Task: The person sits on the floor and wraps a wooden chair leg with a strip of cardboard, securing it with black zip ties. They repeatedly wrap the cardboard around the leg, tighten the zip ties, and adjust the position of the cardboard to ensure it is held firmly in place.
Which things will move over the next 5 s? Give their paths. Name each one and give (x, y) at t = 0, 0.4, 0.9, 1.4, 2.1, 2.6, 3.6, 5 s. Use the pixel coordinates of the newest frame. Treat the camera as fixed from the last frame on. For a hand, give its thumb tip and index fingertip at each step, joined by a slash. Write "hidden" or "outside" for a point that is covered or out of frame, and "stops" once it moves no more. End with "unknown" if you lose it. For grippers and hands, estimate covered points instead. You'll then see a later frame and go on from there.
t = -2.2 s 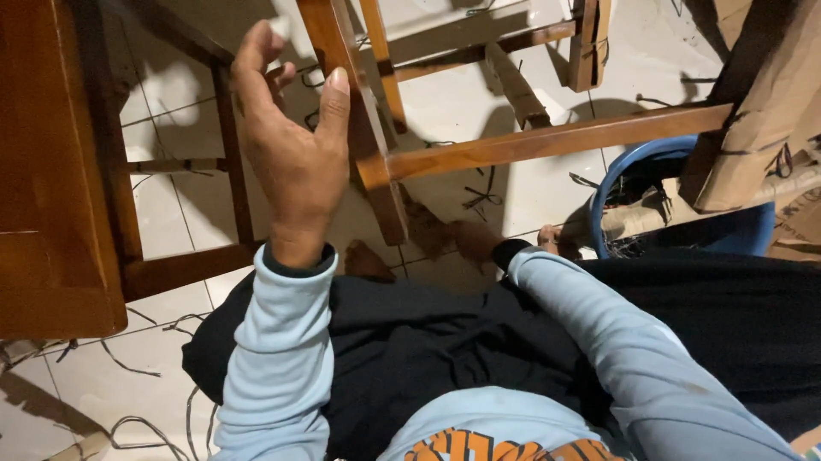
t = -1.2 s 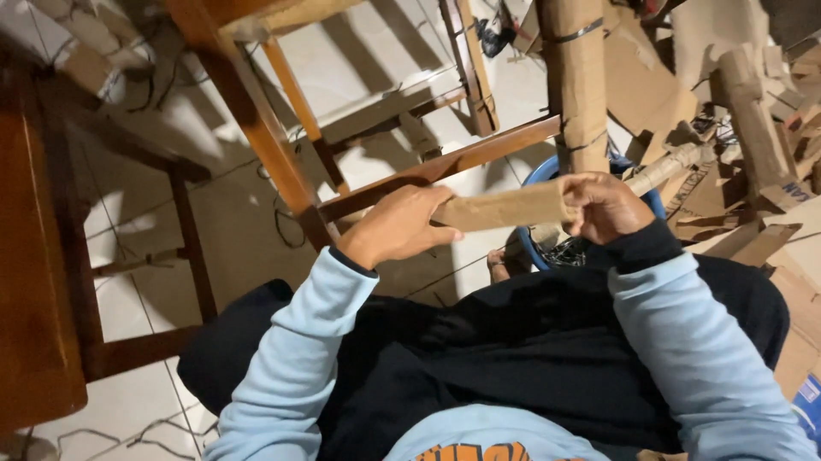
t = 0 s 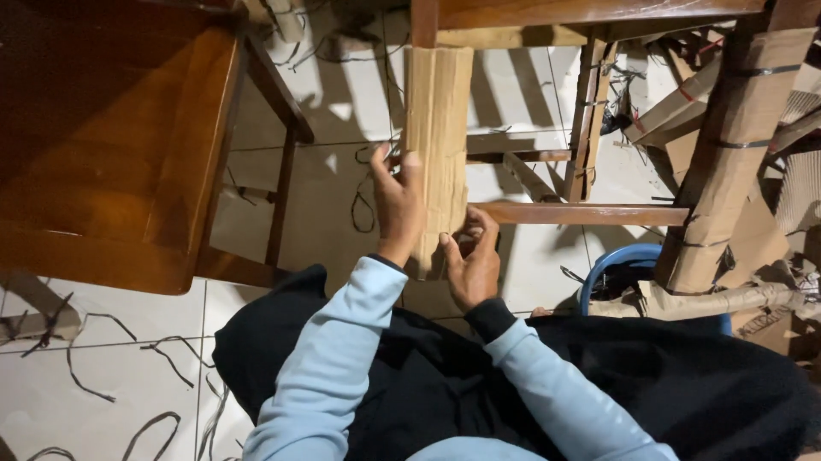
folded brown cardboard strip: (436, 156) (429, 148) (426, 149) (426, 153) (427, 157) (435, 154) (553, 201) (569, 210)
left hand: (413, 159)/(387, 148) (443, 149)/(399, 127) (451, 142)/(405, 120) (450, 159)/(409, 140) (451, 167)/(410, 145) (454, 170)/(413, 136) (509, 169)/(489, 163) (533, 224)/(527, 204)
right hand: (445, 233)/(472, 211) (432, 256)/(459, 216) (441, 259)/(443, 258) (440, 263)/(442, 255) (418, 273)/(439, 254) (428, 276)/(446, 248) (648, 226)/(649, 222) (649, 215)/(642, 211)

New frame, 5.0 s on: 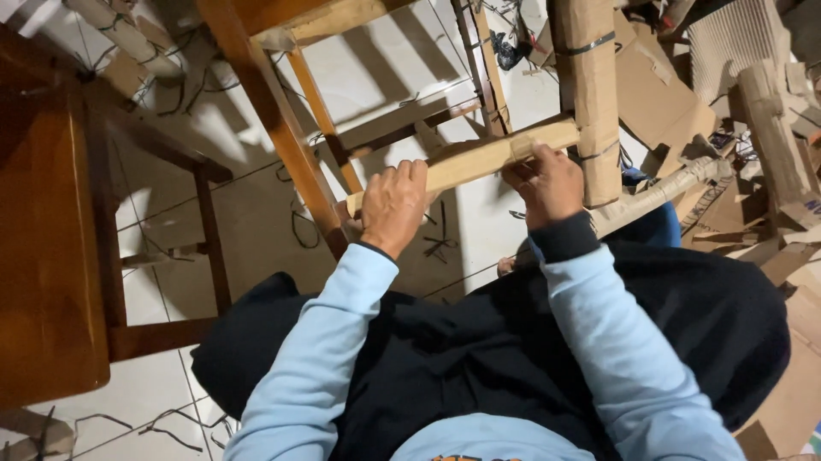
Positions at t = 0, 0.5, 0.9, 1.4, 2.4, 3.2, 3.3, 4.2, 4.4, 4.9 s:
folded brown cardboard strip: (462, 166) (466, 164) (467, 165) (467, 162) (480, 162) (475, 161) (474, 161) (476, 158) (469, 161) (463, 163)
black plastic tie: hidden hidden hidden hidden hidden (539, 210) (526, 194) (576, 120) (559, 117) (534, 110)
left hand: (435, 192)/(417, 176) (463, 186)/(459, 147) (471, 183)/(475, 144) (518, 155)/(506, 139) (543, 156)/(531, 150) (548, 156)/(535, 148) (551, 153)/(537, 144) (542, 106)/(534, 125) (529, 123)/(538, 116) (526, 137)/(532, 124)
right hand: (535, 144)/(531, 142) (524, 141)/(513, 144) (498, 154)/(487, 168) (492, 168)/(481, 183) (504, 194)/(502, 202) (548, 210)/(547, 208) (526, 194)/(522, 199) (600, 127)/(593, 150) (568, 74)/(556, 95) (540, 65)/(540, 77)

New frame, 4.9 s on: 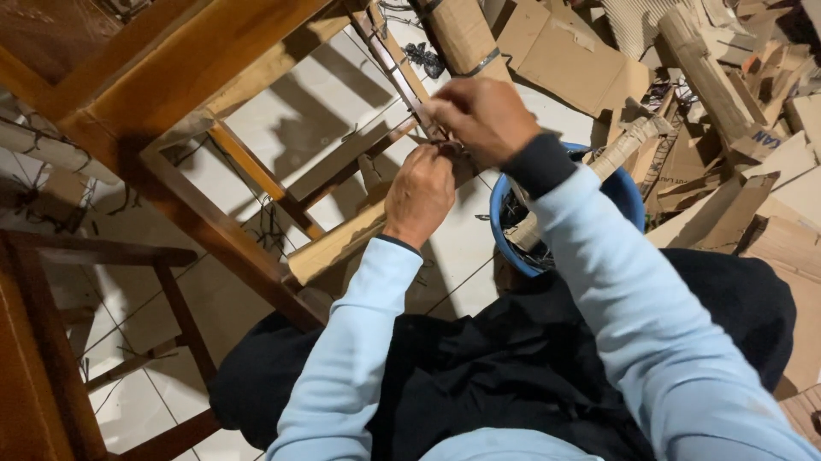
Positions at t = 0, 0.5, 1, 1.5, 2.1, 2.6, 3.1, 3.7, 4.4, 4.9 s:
black plastic tie: (443, 143) (470, 166) (466, 166) (458, 154) (452, 136) (452, 137) (446, 159) (448, 160) (462, 160) (462, 163)
left hand: (448, 167)/(449, 154) (451, 140)/(445, 151) (439, 130)/(447, 147) (460, 164)/(466, 162) (452, 135)/(457, 166) (445, 147)/(448, 168) (453, 137)/(461, 148) (450, 154)/(460, 141) (450, 146)/(447, 149) (435, 131)/(427, 137)
right hand: (430, 106)/(436, 114) (458, 213)/(471, 169) (481, 187)/(470, 189) (457, 140)/(463, 137) (455, 154)/(449, 129) (444, 147)/(451, 142) (458, 160)/(461, 158) (472, 149)/(458, 139) (486, 165)/(481, 163) (495, 197)/(486, 192)

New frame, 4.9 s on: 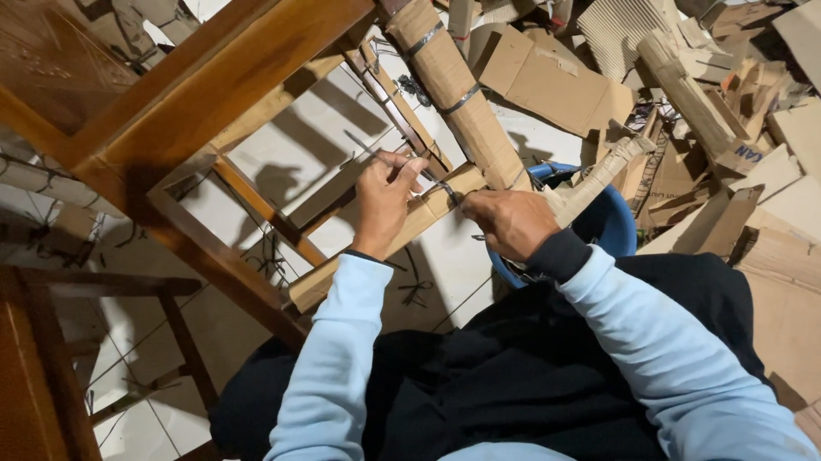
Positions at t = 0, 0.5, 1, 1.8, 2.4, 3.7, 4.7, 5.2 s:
left hand: (420, 162)/(413, 167) (450, 185)/(457, 184) (443, 176)/(446, 184) (438, 173)/(442, 168) (423, 177)/(426, 152) (431, 184)/(419, 161) (421, 181)/(410, 164) (412, 177)/(408, 168)
right hand: (481, 221)/(473, 216) (464, 193)/(461, 189) (459, 194)/(455, 169) (452, 197)/(443, 195) (457, 196)/(440, 186) (456, 197)/(446, 184) (462, 186)/(459, 195) (476, 198)/(474, 202)

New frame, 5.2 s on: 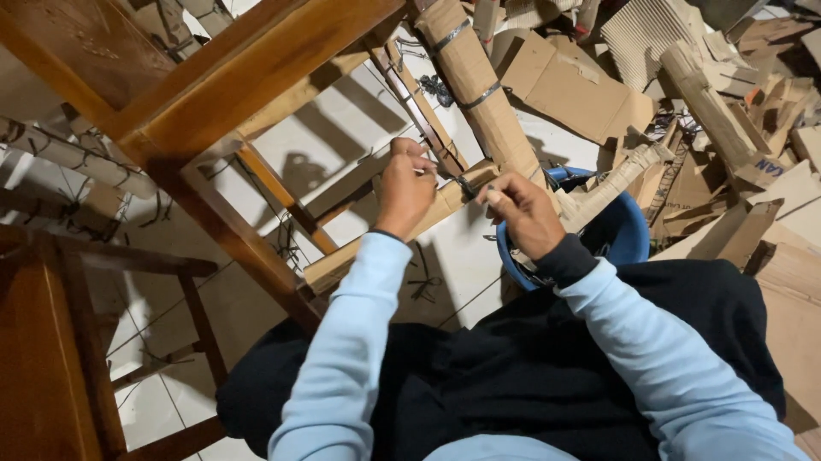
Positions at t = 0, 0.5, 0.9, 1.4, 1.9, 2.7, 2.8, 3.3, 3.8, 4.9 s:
black plastic tie: hidden hidden hidden hidden hidden hidden hidden (533, 237) (524, 246) (384, 265)
left hand: (429, 170)/(426, 161) (391, 258)/(373, 240) (365, 261)/(355, 248) (363, 257)/(355, 249) (360, 259)/(354, 251) (384, 265)/(364, 249) (383, 266)/(365, 250) (364, 264)/(361, 250) (367, 260)/(362, 248) (369, 260)/(377, 229)
right hand: (490, 192)/(488, 196) (492, 228)/(488, 220) (457, 302)/(463, 303) (530, 260)/(537, 262) (526, 268)/(534, 277) (529, 266)/(525, 265) (525, 266)/(523, 268) (531, 241)/(531, 237) (531, 253)/(524, 240) (401, 283)/(392, 251)

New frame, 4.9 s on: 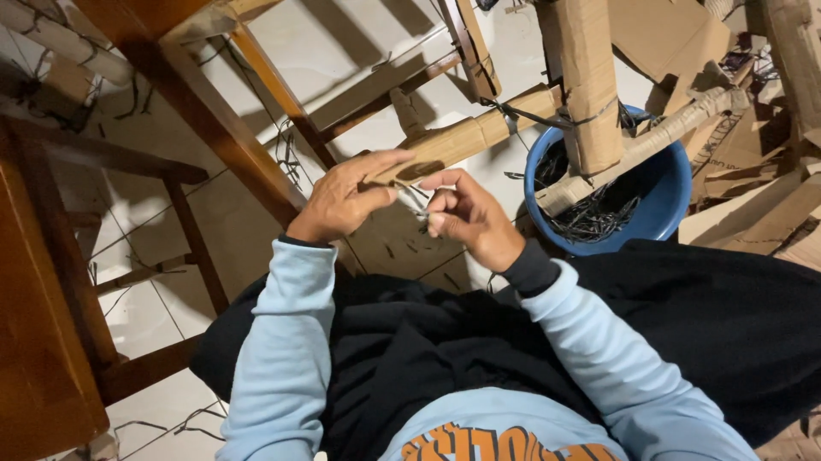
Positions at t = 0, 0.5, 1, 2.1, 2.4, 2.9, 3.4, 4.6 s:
folded brown cardboard strip: (440, 149) (436, 152) (439, 150) (436, 151) (432, 152) stops
black plastic tie: (413, 199) (417, 171) (408, 193) (377, 174) (374, 175) (362, 186) (352, 187) (350, 192)
left hand: (398, 191)/(410, 155) (398, 186)/(400, 193) (398, 162)/(398, 180) (348, 163)/(355, 164) (348, 164)/(356, 169) (335, 142)/(352, 161) (331, 142)/(346, 161) (337, 144)/(351, 163)
right hand: (431, 222)/(423, 183) (443, 169)/(440, 144) (432, 223)/(436, 203) (389, 203)/(397, 201) (373, 188)/(376, 178) (389, 212)/(390, 213) (394, 175)/(372, 200) (359, 223)/(354, 238)

